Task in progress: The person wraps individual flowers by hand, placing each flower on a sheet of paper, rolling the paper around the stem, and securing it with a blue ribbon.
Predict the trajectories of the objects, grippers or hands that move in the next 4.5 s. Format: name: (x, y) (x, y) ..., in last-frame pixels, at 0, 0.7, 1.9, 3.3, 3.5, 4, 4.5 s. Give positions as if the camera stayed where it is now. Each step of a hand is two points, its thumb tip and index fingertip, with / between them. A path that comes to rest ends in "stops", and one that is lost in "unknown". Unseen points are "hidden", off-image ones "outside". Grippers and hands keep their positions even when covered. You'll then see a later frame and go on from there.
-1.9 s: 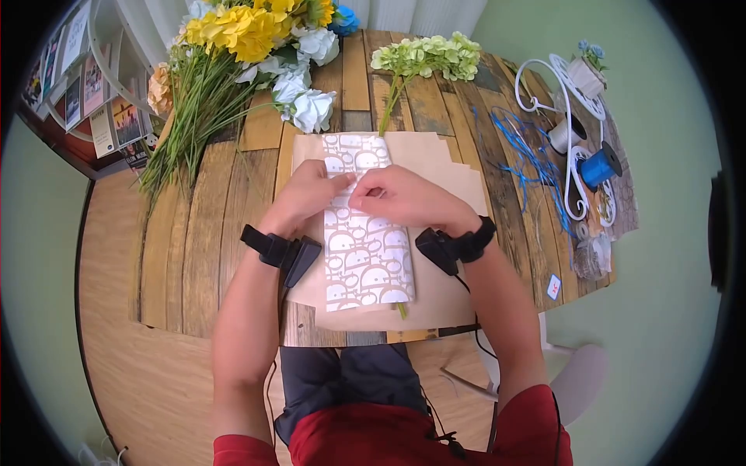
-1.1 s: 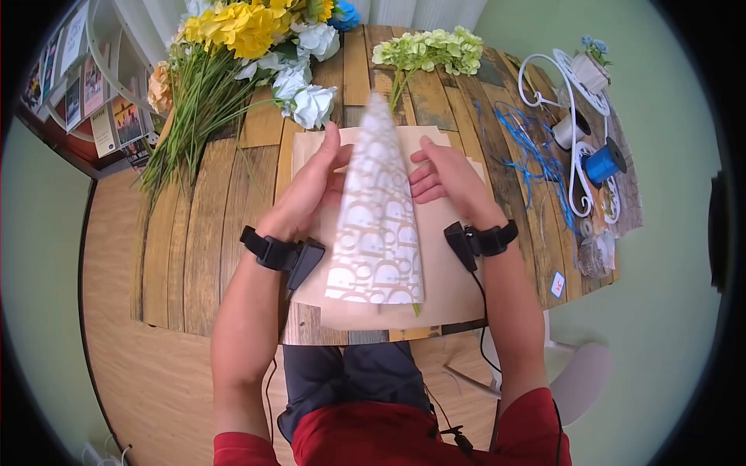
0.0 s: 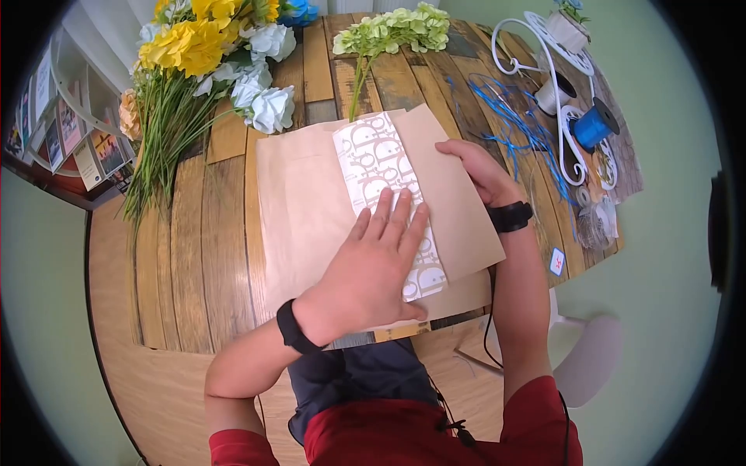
white patterned wrapping paper: (394, 186) (389, 185) (405, 207) (400, 202) (378, 197) (370, 207) (365, 196)
left hand: (414, 297)/(419, 204) (404, 242)/(415, 208) (379, 237)/(390, 198) (402, 243)/(388, 231) (394, 215)/(375, 230) (365, 221)/(368, 221) (361, 207)/(370, 195)
right hand: (439, 145)/(426, 154) (418, 154)/(405, 158) (410, 177)/(402, 167) (415, 147)/(403, 135) (415, 137)/(391, 142) (406, 157)/(397, 159) (395, 172)/(388, 184)

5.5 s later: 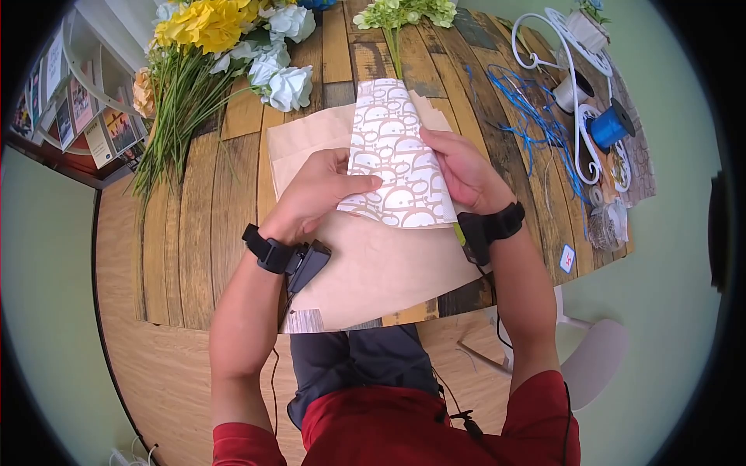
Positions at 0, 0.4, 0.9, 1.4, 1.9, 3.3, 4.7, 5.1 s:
green hydrangea stem: (403, 14) (405, 14) (411, 17) (410, 15) (410, 14) (494, 21) (513, 35) (508, 38)
white patterned wrapping paper: (394, 161) (395, 159) (412, 172) (413, 171) (415, 171) (389, 96) (389, 115) (358, 100)
left hand: (385, 181)/(382, 167) (378, 180)/(376, 145) (397, 198)/(403, 173) (407, 207)/(407, 182) (399, 212)/(402, 173) (344, 156)/(338, 142) (329, 186)/(352, 168) (290, 155)/(288, 151)
right hand: (420, 130)/(397, 137) (422, 136)/(409, 137) (421, 135)/(403, 133) (419, 140)/(401, 136) (420, 142)/(405, 133) (436, 40)/(430, 47) (437, 47)/(431, 53) (437, 53)/(421, 54)

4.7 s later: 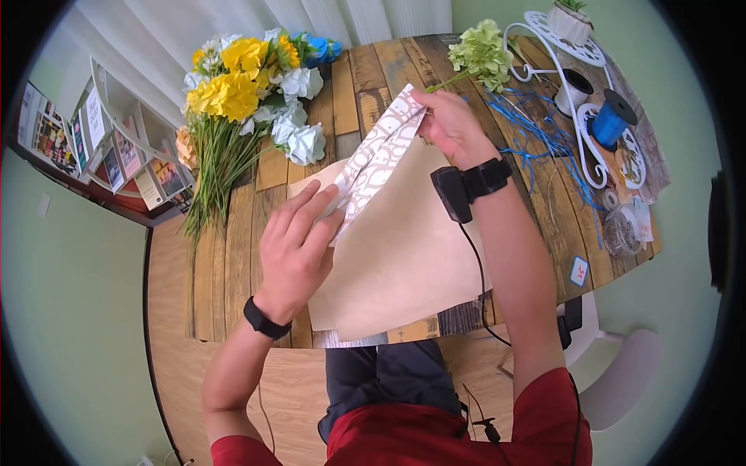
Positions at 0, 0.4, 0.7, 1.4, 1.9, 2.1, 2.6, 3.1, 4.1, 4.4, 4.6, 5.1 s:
white patterned wrapping paper: (371, 164) (347, 155) (331, 156) (365, 152) (375, 153) (358, 155) (355, 168) (363, 169) (365, 176) (365, 174) (371, 172) (384, 188)
left hand: (325, 228)/(338, 213) (296, 206)/(295, 203) (279, 197)/(284, 195) (358, 184)/(362, 167) (366, 176)/(358, 176) (350, 153)/(341, 157) (352, 159)/(337, 166) (354, 189)/(345, 168) (369, 178)/(376, 198) (366, 178)/(369, 191) (364, 183)/(351, 178) (372, 195)/(382, 207)
right hand: (411, 91)/(408, 97) (414, 96)/(402, 100) (415, 101)/(401, 101) (405, 111)/(400, 113) (411, 114)/(409, 116) (410, 115)/(407, 115) (410, 115)/(402, 111) (409, 118)/(407, 112) (399, 109)/(379, 121) (374, 171)/(372, 171) (377, 177)/(378, 178) (393, 150)/(386, 157)

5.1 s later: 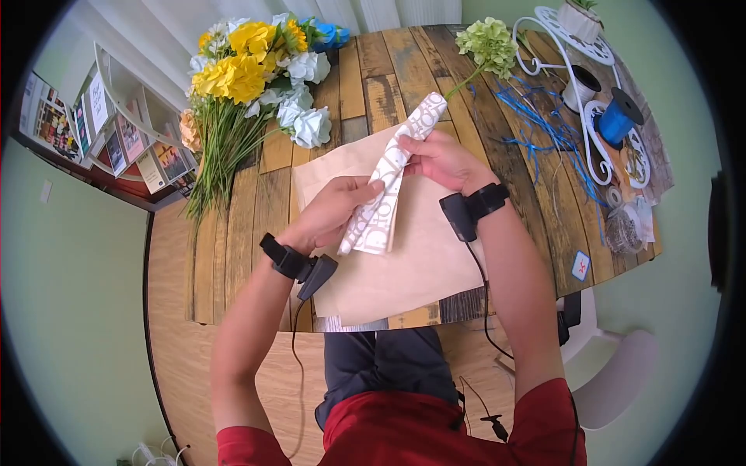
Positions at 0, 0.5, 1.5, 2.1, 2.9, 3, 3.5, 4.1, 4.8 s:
green hydrangea stem: (487, 48) (482, 48) (423, 44) (423, 42) (437, 45) (437, 43) (422, 40) (388, 46) (385, 48)
white patterned wrapping paper: (389, 172) (409, 193) (391, 202) (395, 201) (405, 199) (408, 199) (388, 178) (373, 170) (384, 173)
blue ribbon piece: hidden hidden hidden hidden hidden hidden (502, 106) (404, 172) (381, 237)
left hand: (378, 179)/(387, 191) (402, 215)/(405, 220) (389, 232)/(389, 238) (382, 227)/(386, 238) (389, 220)/(399, 224) (399, 220)/(407, 228) (372, 199)/(382, 209) (360, 188)/(373, 197) (360, 175)/(375, 186)
right hand: (400, 135)/(392, 142) (425, 113)/(420, 116) (405, 141)/(400, 141) (410, 121)/(400, 126) (422, 111)/(421, 119) (423, 110)/(420, 118) (467, 113)/(481, 110) (421, 178)/(424, 184) (380, 165)/(372, 177)

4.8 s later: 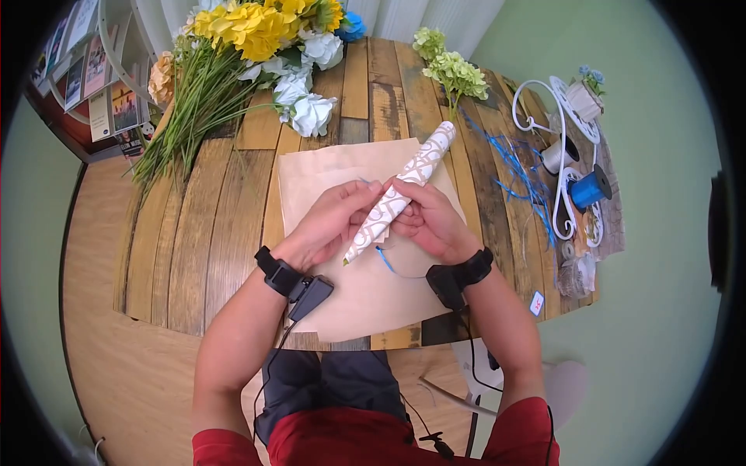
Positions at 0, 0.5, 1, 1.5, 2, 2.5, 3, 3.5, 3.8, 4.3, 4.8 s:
green hydrangea stem: (452, 71) (457, 72) (466, 75) (468, 75) (471, 75) (471, 75) (470, 76) (472, 78) stops
white patterned wrapping paper: (402, 190) (428, 181) (443, 188) (430, 200) (433, 203) (457, 193) (450, 193) (454, 193) (452, 195) (457, 197) (444, 204)
blue ribbon piece: (384, 255) (409, 233) (394, 196) (406, 209) (406, 209) (406, 206) (405, 208) (401, 213) (432, 241) (388, 248) (384, 215)
left hand: (378, 185)/(388, 200) (403, 223)/(397, 220) (393, 226)/(401, 217) (355, 194)/(374, 188) (356, 171)/(351, 170) (406, 209)/(405, 197) (405, 231)/(403, 209) (387, 216)/(383, 212) (385, 214)/(383, 211) (384, 214)/(380, 211) (379, 217)/(378, 209)
right hand: (399, 180)/(387, 190) (388, 189)/(386, 200) (400, 190)/(401, 205) (399, 192)/(396, 202) (398, 195)/(399, 205) (399, 194)/(396, 202) (406, 194)/(403, 205) (399, 198)/(399, 209) (395, 201)/(397, 209) (389, 203)/(397, 211) (383, 202)/(386, 212)

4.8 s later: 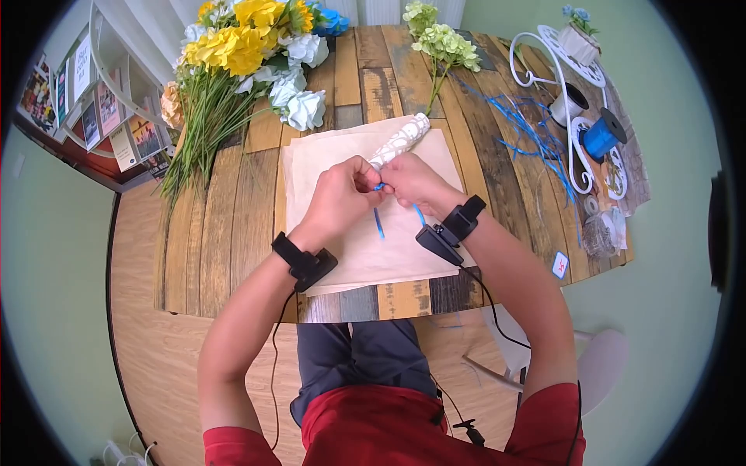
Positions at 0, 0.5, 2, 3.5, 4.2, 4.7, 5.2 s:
green hydrangea stem: (443, 43) (443, 43) (443, 43) (443, 43) (443, 43) (439, 40) (433, 29)
white patterned wrapping paper: (387, 151) (387, 151) (387, 151) (387, 151) (387, 151) (427, 169) (527, 141)
blue ribbon piece: (380, 189) (374, 183) (386, 184) (387, 190) (394, 186) (435, 181) (523, 149)
left hand: (373, 191)/(371, 183) (359, 196)/(362, 183) (380, 196)/(371, 190) (363, 176)/(356, 176) (356, 185)/(344, 173) (408, 218)/(393, 211) (382, 213)/(370, 200)
right hand: (379, 177)/(382, 186) (382, 174)/(384, 182) (384, 168)/(387, 177) (418, 216)/(428, 218) (444, 196)/(440, 175) (421, 198)/(414, 201) (514, 150)/(508, 157)

